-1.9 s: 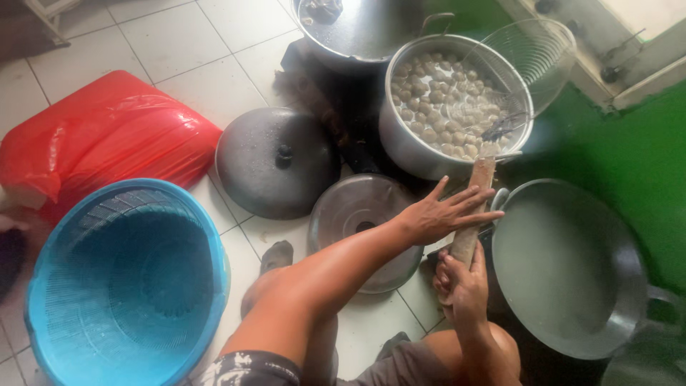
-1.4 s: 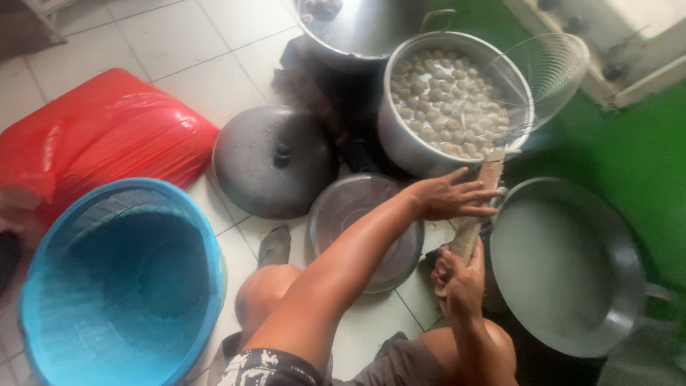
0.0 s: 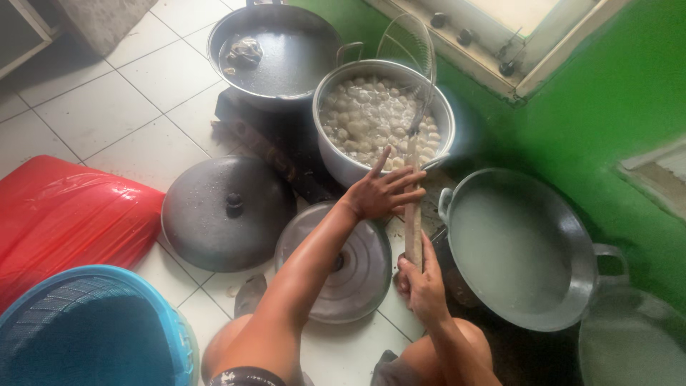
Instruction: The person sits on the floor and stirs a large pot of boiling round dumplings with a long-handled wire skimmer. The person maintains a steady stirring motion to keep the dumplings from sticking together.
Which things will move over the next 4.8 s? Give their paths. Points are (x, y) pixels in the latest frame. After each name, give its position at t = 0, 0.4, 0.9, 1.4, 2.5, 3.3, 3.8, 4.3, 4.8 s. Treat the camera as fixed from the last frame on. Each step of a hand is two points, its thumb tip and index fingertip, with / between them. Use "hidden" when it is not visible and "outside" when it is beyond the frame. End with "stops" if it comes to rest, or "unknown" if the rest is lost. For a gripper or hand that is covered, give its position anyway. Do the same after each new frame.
wire skimmer with wooden handle: (415, 129) (430, 135) (404, 141) (388, 130) (402, 141) (397, 132) (400, 140) stops
left hand: (407, 214)/(427, 191) (414, 206)/(431, 186) (396, 211)/(415, 192) (399, 207)/(401, 187) (400, 213)/(418, 191) (393, 212)/(414, 187) (398, 215)/(421, 189) stops
right hand: (403, 263)/(415, 229) (398, 241)/(414, 218) (392, 259)/(405, 224) (389, 267)/(399, 223) (394, 261)/(407, 224) stops

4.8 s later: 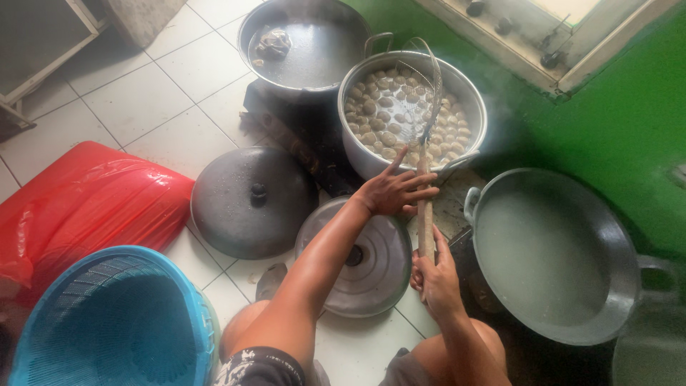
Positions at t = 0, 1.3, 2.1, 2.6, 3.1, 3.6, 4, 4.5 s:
wire skimmer with wooden handle: (424, 137) (421, 140) (428, 121) (455, 131) (436, 138) (425, 123) (446, 135) (427, 129)
left hand: (419, 213)/(445, 188) (416, 214)/(442, 191) (425, 205)/(447, 181) (429, 199)/(458, 179) (431, 196)/(442, 186) (423, 193)/(431, 182) (420, 205)/(449, 188) (422, 202)/(434, 189)
right hand: (416, 260)/(430, 224) (415, 261)/(426, 223) (417, 266)/(431, 220) (418, 243)/(442, 210) (413, 252)/(429, 218) (407, 259)/(423, 217) (417, 253)/(436, 219) (413, 261)/(428, 220)

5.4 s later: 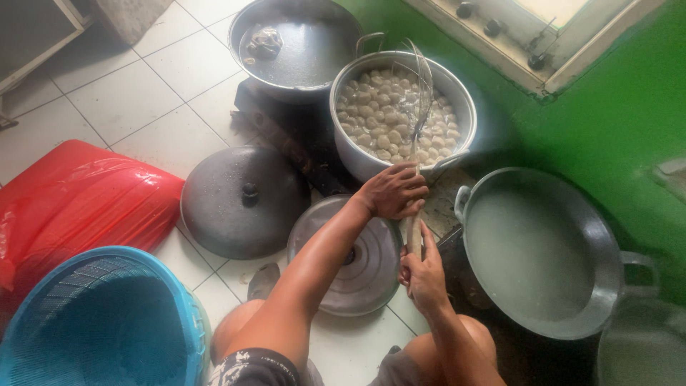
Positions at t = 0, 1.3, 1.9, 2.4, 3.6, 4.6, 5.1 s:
wire skimmer with wooden handle: (416, 135) (430, 137) (415, 119) (435, 133) (428, 138) (438, 132) (419, 131)
left hand: (422, 202)/(423, 192) (416, 208)/(437, 192) (416, 203)/(424, 187) (425, 209)/(437, 192) (428, 209)/(433, 194) (430, 211)/(439, 193) (429, 209)/(430, 194)

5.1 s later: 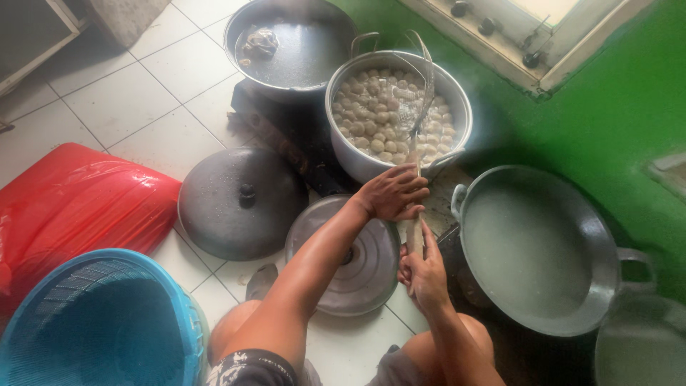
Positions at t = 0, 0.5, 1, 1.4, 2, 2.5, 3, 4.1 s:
wire skimmer with wooden handle: (415, 130) (419, 122) (422, 135) (404, 123) (425, 130) (436, 134) (408, 123) (414, 132)

